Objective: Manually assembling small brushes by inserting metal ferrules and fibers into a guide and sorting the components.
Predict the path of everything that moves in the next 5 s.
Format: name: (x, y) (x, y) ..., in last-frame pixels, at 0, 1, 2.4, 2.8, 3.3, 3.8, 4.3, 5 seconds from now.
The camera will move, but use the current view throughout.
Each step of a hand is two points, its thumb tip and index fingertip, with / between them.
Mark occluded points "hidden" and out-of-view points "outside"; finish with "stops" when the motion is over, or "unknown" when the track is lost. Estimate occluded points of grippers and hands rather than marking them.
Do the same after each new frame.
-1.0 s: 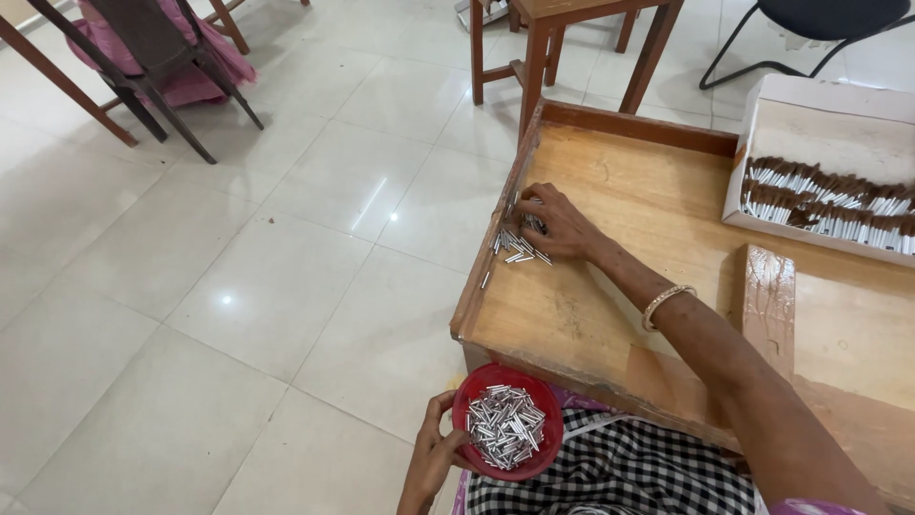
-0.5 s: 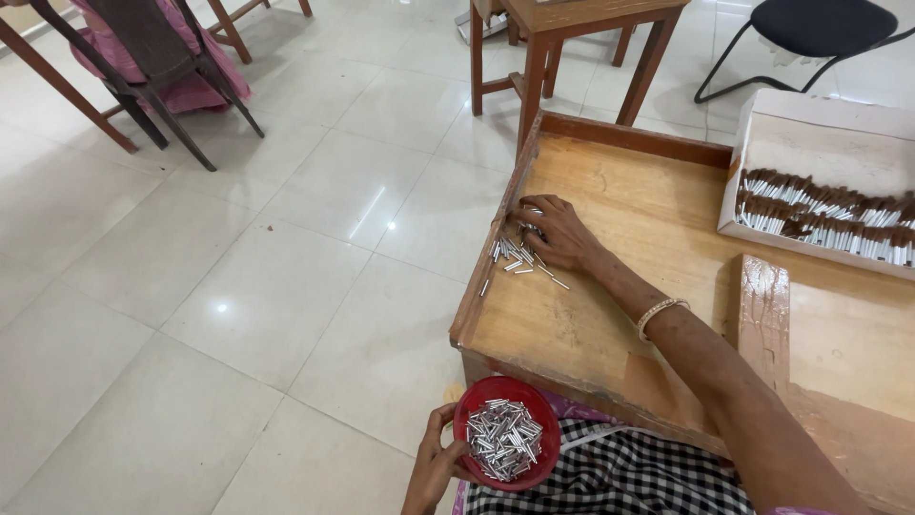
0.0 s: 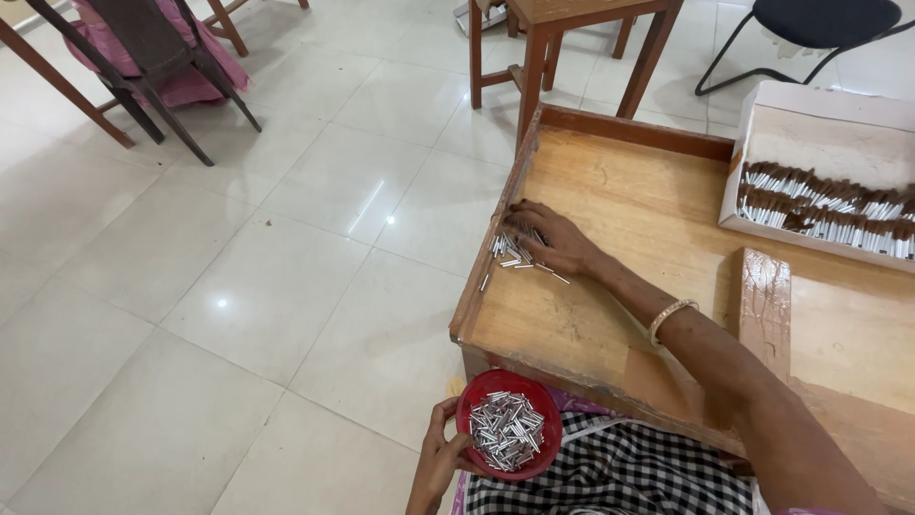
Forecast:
red plastic bowl of ferrules: (508, 425) (531, 410) (538, 418) (541, 413) (541, 416) (540, 419) (501, 458) (679, 381)
pile of silver metal ferrules: (515, 248) (530, 279) (536, 366) (543, 357) hidden hidden hidden hidden
left hand: (468, 435)/(462, 398) (491, 419)/(485, 383) (494, 417)/(491, 384) (500, 415)/(494, 381) (500, 416)/(494, 384) (497, 422)/(494, 386) (451, 462)/(457, 415) (619, 390)/(609, 341)
right hand: (522, 240)/(511, 218) (529, 287)/(521, 253) (529, 393)/(522, 387) (552, 345)/(546, 299) (530, 408)/(517, 396) (579, 365)/(556, 328) (679, 411)/(667, 366) (670, 413)/(665, 368)

